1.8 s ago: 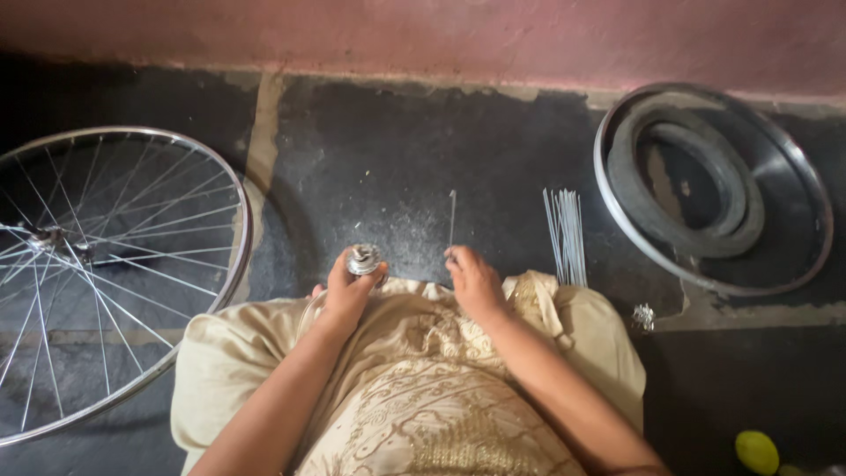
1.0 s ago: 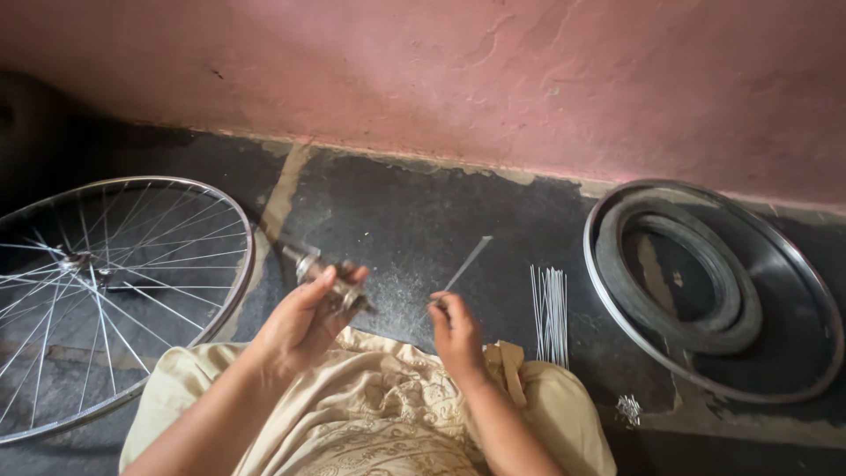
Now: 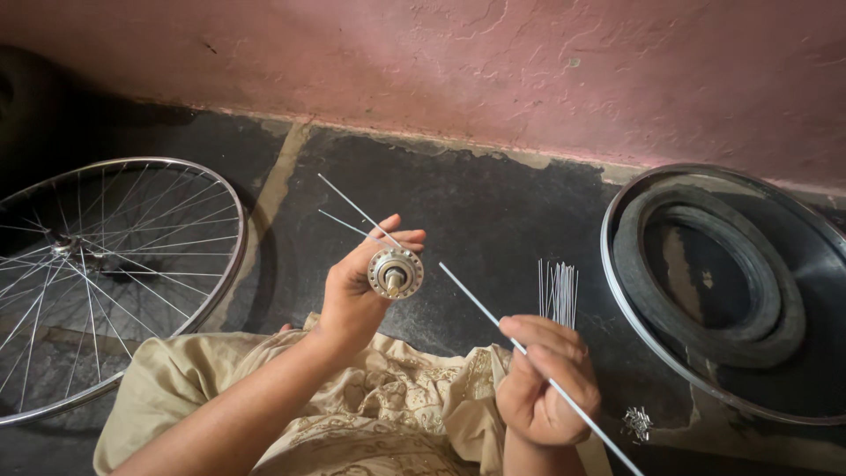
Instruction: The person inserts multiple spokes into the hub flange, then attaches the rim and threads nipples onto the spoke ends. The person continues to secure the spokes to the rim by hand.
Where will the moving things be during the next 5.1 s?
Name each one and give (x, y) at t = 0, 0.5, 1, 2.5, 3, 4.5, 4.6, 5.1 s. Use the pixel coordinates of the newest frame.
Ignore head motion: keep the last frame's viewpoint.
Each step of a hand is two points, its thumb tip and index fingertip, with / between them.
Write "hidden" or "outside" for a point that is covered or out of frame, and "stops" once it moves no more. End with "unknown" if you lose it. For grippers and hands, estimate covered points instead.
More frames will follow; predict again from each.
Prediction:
metal wheel hub: (395, 274) (413, 271) (397, 269) (380, 276) (386, 273) (390, 273) (390, 273) (395, 278)
thin steel spoke: (535, 362) (481, 335) (452, 323) hidden hidden hidden hidden hidden
thin steel spoke: hidden hidden hidden hidden (496, 272) (477, 301) (477, 301) (466, 305)
thin steel spoke: hidden hidden hidden hidden (498, 270) (481, 302) (481, 302) (473, 305)
left hand: (414, 274)/(418, 256) (428, 269)/(430, 252) (410, 270)/(411, 251) (391, 286)/(390, 272) (394, 280)/(389, 258) (395, 279)/(396, 265) stops
right hand: (523, 351)/(542, 343) (482, 340)/(495, 340) (450, 320)/(458, 321) (513, 297)/(513, 297) (499, 265)/(508, 256) (446, 286)/(450, 283) (444, 286)/(448, 283) (420, 287)/(427, 282)

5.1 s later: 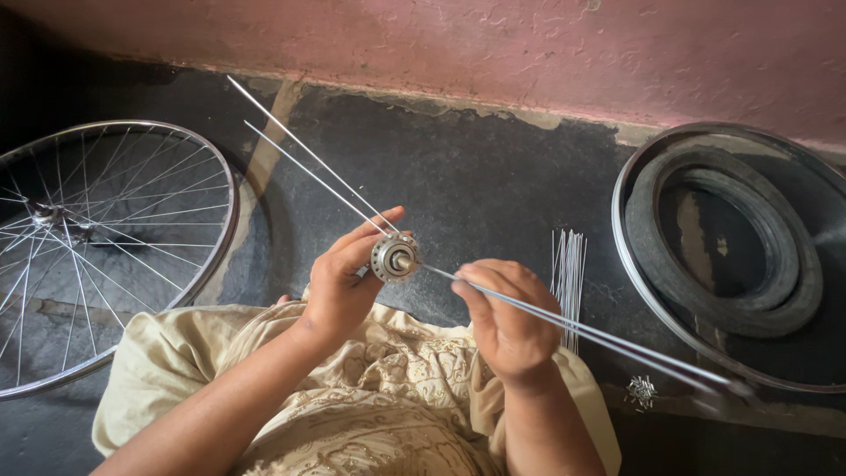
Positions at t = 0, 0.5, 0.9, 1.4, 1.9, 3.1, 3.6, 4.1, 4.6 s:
metal wheel hub: (395, 259) (395, 260) (391, 259) (389, 261) (388, 259) (377, 258) (317, 258) (304, 301) (206, 301)
thin steel spoke: (582, 328) (614, 312) (591, 355) (589, 347) (581, 329) hidden hidden hidden hidden
thin steel spoke: hidden hidden hidden hidden hidden hidden hidden (518, 273) (563, 274)
left hand: (394, 268)/(403, 238) (393, 269)/(404, 238) (391, 267)/(402, 237) (389, 270)/(400, 239) (384, 270)/(396, 238) (373, 271)/(384, 237) (332, 276)/(328, 256) (310, 290)/(324, 297) (213, 327)/(261, 284)
right hand: (450, 279)/(466, 269) (491, 276)/(506, 271) (480, 297)/(497, 287) (466, 294)/(479, 284) (468, 289)/(481, 280) (544, 219)/(549, 208) (519, 283)/(535, 280) (510, 274)/(523, 273) (512, 305)/(522, 292)

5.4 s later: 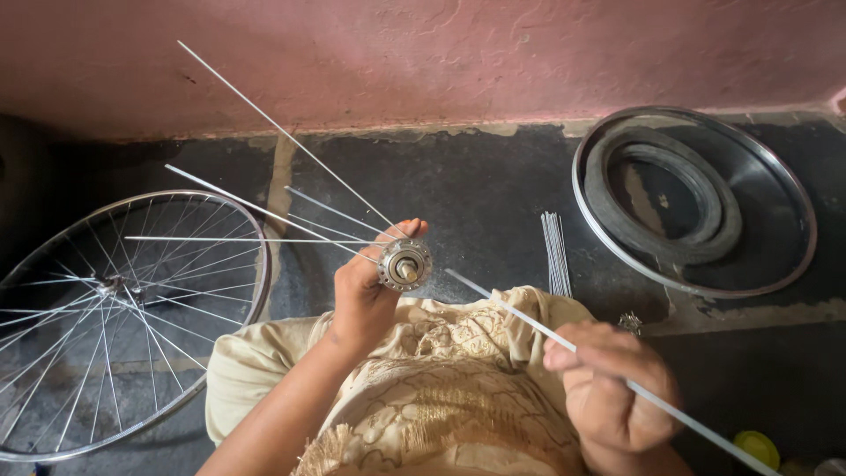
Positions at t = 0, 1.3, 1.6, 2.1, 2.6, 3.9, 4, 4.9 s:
metal wheel hub: (403, 264) (373, 215) (371, 196) (373, 194) (358, 197) (369, 214) (370, 214) (378, 208)
thin steel spoke: hidden hidden hidden hidden (529, 205) (527, 266) (528, 266) hidden
left hand: (415, 261)/(420, 239) (377, 235)/(374, 180) (367, 223)/(369, 161) (372, 224)/(371, 160) (349, 222)/(357, 166) (346, 229)/(364, 175) (348, 227)/(364, 175) (354, 228)/(371, 173)
right hand: (609, 360)/(589, 346) (524, 244)/(539, 232) (545, 267)/(548, 266) (550, 267)/(552, 267) (538, 229)/(536, 209) (565, 270)/(552, 258) (568, 266)/(551, 258) (504, 217)/(509, 206)

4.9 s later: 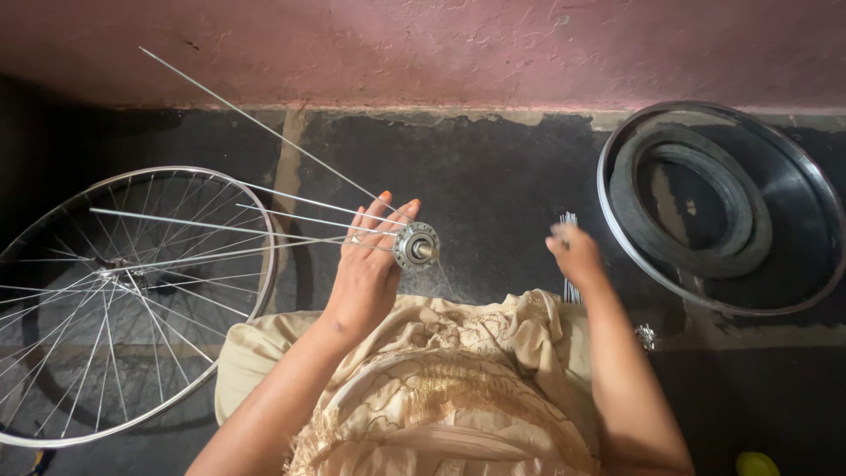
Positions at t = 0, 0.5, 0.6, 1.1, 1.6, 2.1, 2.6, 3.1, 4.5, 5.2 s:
thin steel spoke: hidden hidden hidden hidden hidden hidden (615, 207) (648, 374) hidden hidden
left hand: (386, 264)/(412, 207) (401, 258)/(419, 203) (404, 257)/(418, 202) (399, 274)/(408, 216) (397, 280)/(406, 218) (405, 270)/(416, 212) (406, 274)/(412, 213) (394, 278)/(404, 224) (407, 270)/(413, 220) (408, 256)/(418, 211)
right hand: (544, 237)/(549, 223) (580, 288)/(586, 286) (584, 287)/(586, 284) (571, 297)/(582, 295) (568, 293)/(580, 291) (580, 276)/(592, 275) (591, 251)/(588, 242) (745, 444)/(736, 388) (550, 235)/(560, 227) (575, 282)/(575, 283)

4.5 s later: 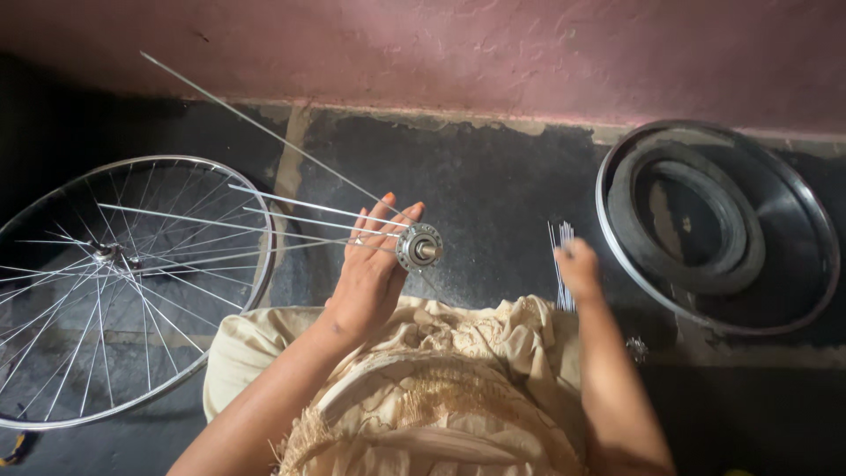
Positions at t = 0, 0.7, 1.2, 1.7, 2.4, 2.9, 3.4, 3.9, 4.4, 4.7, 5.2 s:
metal wheel hub: (419, 247) (419, 232) (421, 245) (424, 245) (415, 244) (409, 248) (418, 260) (431, 266) (437, 264) (424, 258) (435, 276)
thin steel spoke: hidden hidden hidden hidden (617, 244) (596, 381) (584, 370) (519, 303) hidden hidden hidden
left hand: (406, 263)/(415, 211) (408, 249)/(420, 202) (441, 296)/(423, 219) (442, 283)/(428, 220) (429, 276)/(416, 216) (425, 280)/(414, 234) (430, 287)/(416, 224) (443, 300)/(428, 231) (447, 300)/(433, 228) (435, 291)/(432, 251) (441, 304)/(448, 280)
right hand: (550, 239)/(559, 231) (572, 288)/(571, 289) (571, 293)/(572, 292) (575, 295)/(575, 293) (609, 280)/(607, 262) (645, 402)/(626, 377) (579, 355)/(562, 342) (496, 308)/(497, 301) (483, 310)/(503, 259) (544, 274)/(552, 250) (520, 284)/(521, 270)

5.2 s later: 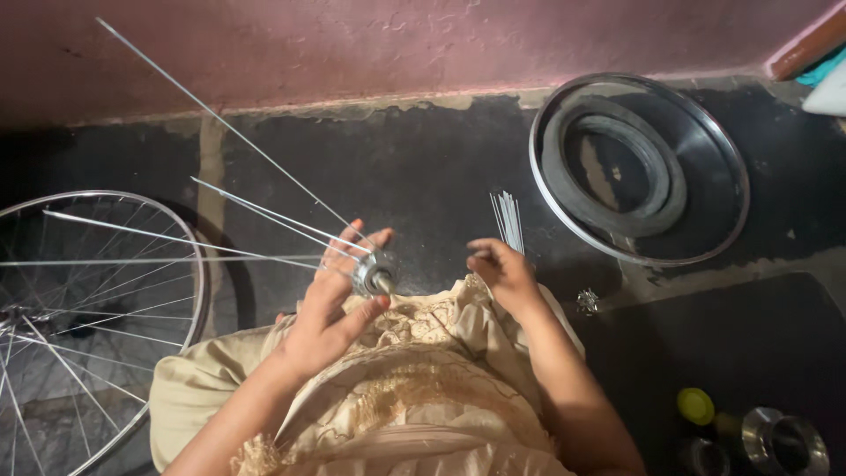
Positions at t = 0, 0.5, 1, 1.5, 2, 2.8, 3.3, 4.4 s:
metal wheel hub: (374, 275) (319, 289) (314, 262) (300, 264) (272, 300) (267, 251) (362, 217) (432, 222)
bare metal wheel rim: (640, 171) (640, 171) (670, 146) (681, 149) (695, 122) (246, 215) (266, 184) (360, 183)
left hand: (386, 304)/(388, 277) (336, 319)/(328, 253) (333, 280)/(315, 229) (318, 282)/(303, 233) (292, 328)/(281, 265) (286, 270)/(291, 233) (354, 221)/(381, 198) (418, 245)/(415, 235)
right hand: (473, 262)/(472, 247) (612, 232)/(602, 236) (637, 221)/(640, 239) (678, 222)/(695, 248) (647, 202)/(728, 191) (415, 315)/(431, 268) (389, 307)/(416, 220) (499, 138)/(481, 128)

